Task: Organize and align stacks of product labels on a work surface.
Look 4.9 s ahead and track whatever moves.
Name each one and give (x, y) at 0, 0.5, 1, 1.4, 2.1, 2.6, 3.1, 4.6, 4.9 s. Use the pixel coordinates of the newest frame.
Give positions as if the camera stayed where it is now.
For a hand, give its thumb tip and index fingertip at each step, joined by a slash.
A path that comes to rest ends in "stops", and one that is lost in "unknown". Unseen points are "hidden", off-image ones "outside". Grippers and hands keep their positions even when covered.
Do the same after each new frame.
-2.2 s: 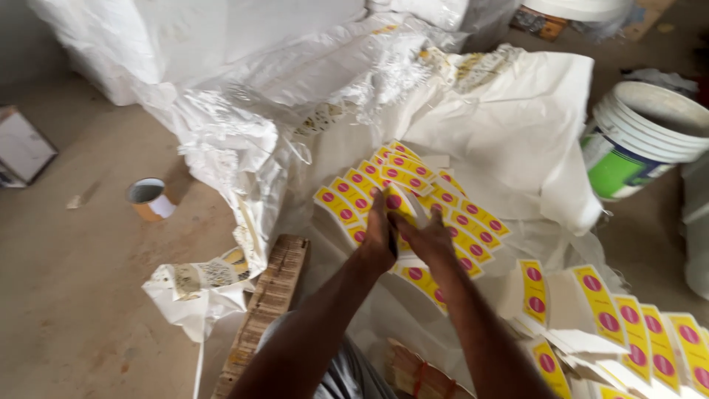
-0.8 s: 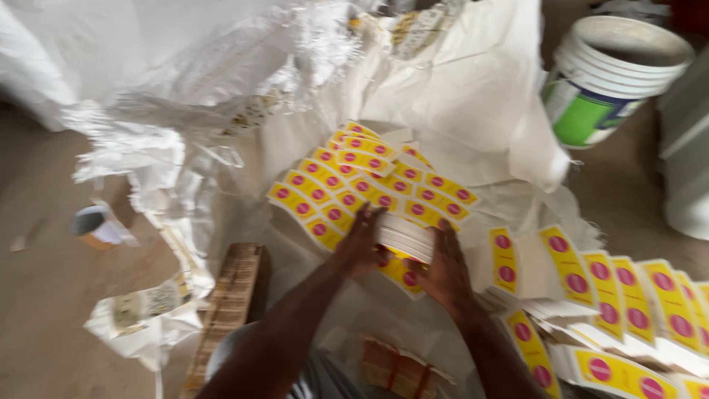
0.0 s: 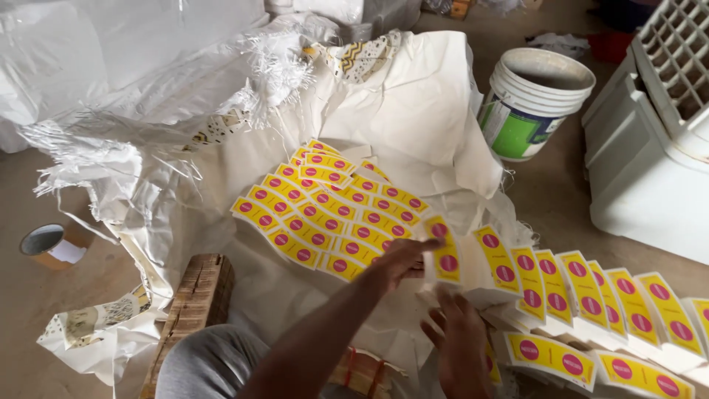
stack of yellow and pink labels: (441, 254) (463, 249) (455, 242) stops
stack of yellow and pink labels: (327, 168) (327, 168) (327, 168) (327, 168) (320, 165) (323, 169) (351, 214) (352, 225) (375, 244)
left hand: (440, 240)/(437, 251) (464, 239)/(441, 248) (338, 225)/(317, 217) (337, 239)/(325, 234) (346, 249)/(334, 233) (342, 224)/(329, 219) (325, 192)/(329, 203) (348, 213)/(349, 217) (369, 228)/(352, 214)
right hand: (442, 289)/(443, 287) (475, 330)/(476, 325) (357, 325)/(368, 299) (329, 201)/(344, 187) (309, 174)/(318, 153) (313, 171)/(326, 154) (335, 207)/(352, 200) (350, 271)/(378, 219) (378, 279)/(398, 247)

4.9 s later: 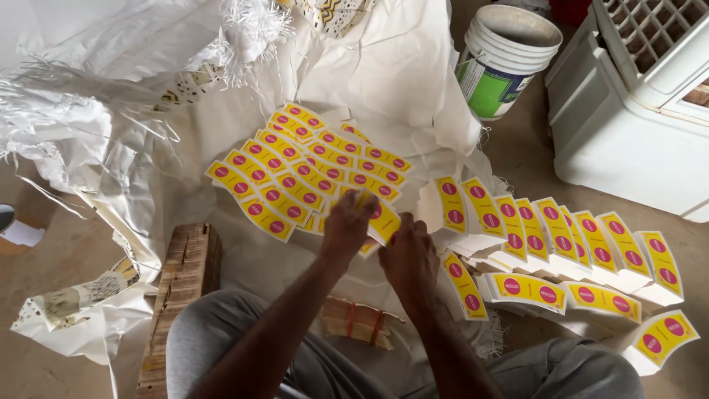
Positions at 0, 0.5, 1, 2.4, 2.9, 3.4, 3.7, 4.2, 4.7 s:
stack of yellow and pink labels: (374, 218) (405, 250) (428, 275) (455, 280) hidden hidden hidden hidden hidden
left hand: (371, 202)/(352, 190) (402, 235)/(393, 237) (423, 260)/(417, 264) (403, 255)/(381, 255) (311, 212)/(297, 229) (315, 201)/(275, 205) (312, 175)/(303, 167) (312, 180)/(295, 174) (313, 173)/(293, 166)
right hand: (381, 250)/(399, 219) (405, 285)/(423, 260) (422, 311)/(448, 271) unknown

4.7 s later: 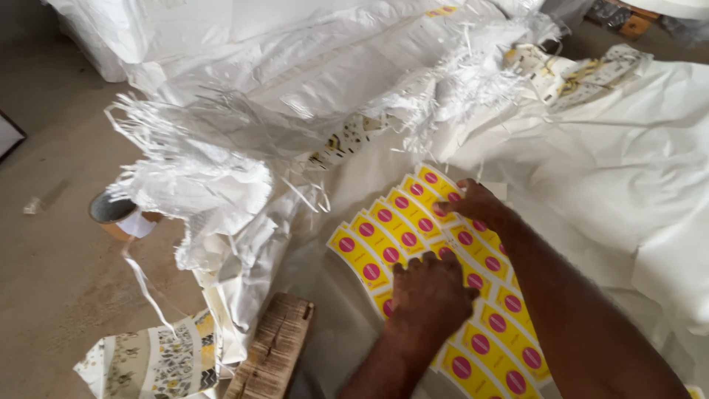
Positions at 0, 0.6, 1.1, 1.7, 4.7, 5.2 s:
left hand: (477, 297)/(446, 267) (483, 291)/(474, 284) (526, 245)/(512, 247) (521, 247)/(511, 249) unknown
right hand: (438, 208)/(460, 185) (545, 305)/(566, 311) (534, 299)/(564, 299) (524, 278)/(555, 290) unknown

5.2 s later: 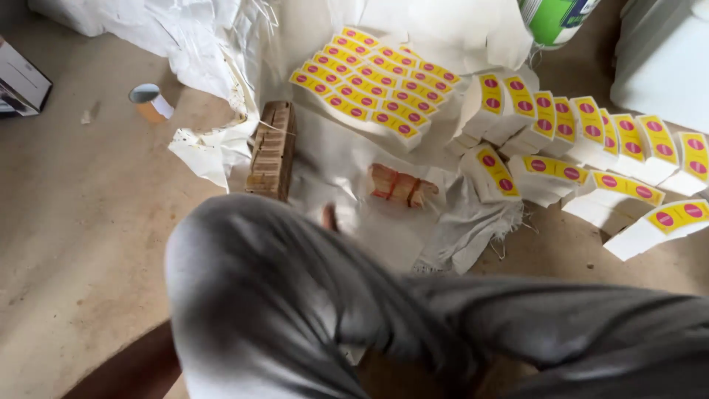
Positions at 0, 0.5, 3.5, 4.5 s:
long wooden block: (271, 155) (270, 202) (253, 217) (270, 199)
wooden bundle tied with red bands: (401, 186) (401, 186) (401, 186) (416, 240)

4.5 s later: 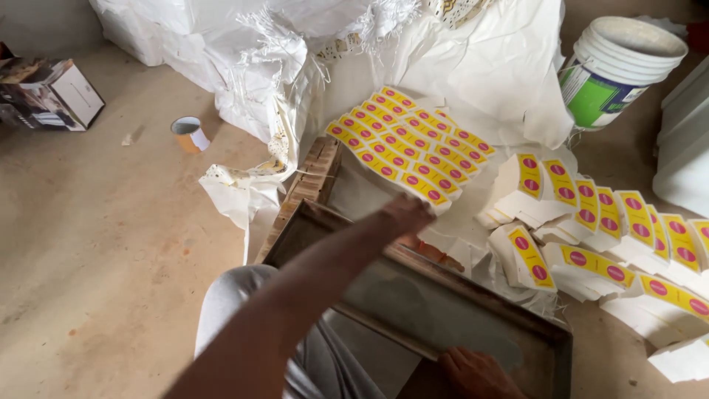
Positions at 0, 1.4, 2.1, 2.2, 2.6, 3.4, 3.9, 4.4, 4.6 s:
stack of yellow and pink labels: (687, 359) (687, 359) (687, 359) (687, 359) (707, 332) outside outside outside outside
wooden bundle tied with red bands: (430, 253) (390, 210) (384, 202) stops
left hand: (412, 239)/(426, 221) (382, 214)/(384, 193) (436, 286)/(428, 270) (435, 288)/(428, 269) (432, 287)/(423, 265) (474, 311)/(469, 279) outside outside outside

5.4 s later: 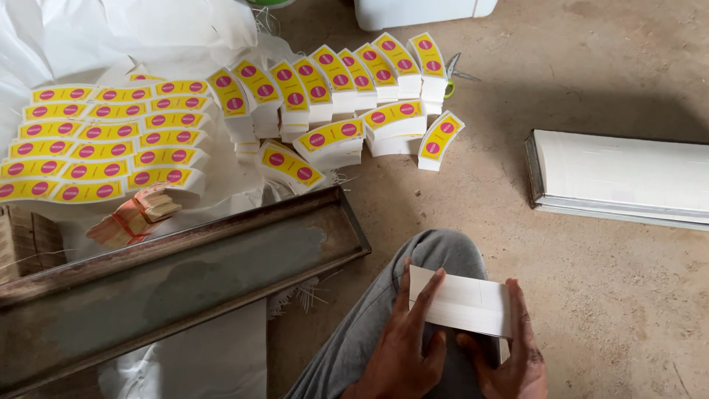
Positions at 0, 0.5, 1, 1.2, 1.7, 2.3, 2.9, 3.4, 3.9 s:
stack of yellow and pink labels: (462, 303) (471, 322) (301, 239) (226, 237) (328, 245) (332, 235) (338, 236) (343, 237) (347, 235)
left hand: (448, 336)/(441, 272) (450, 351)/(420, 278) (306, 268)/(258, 232) (256, 257)/(204, 237) (342, 285)/(310, 245) (351, 295)/(331, 252) (309, 218)/(308, 204) (315, 219)/(318, 201) (326, 214)/(321, 195)
right hand: (462, 338)/(515, 287) (478, 333)/(523, 288) (340, 268)/(347, 223) (306, 326)/(303, 300) (316, 229)/(333, 238) (321, 245)/(359, 226) (356, 210)/(363, 217) (355, 214)/(359, 224) (346, 222)/(364, 230)

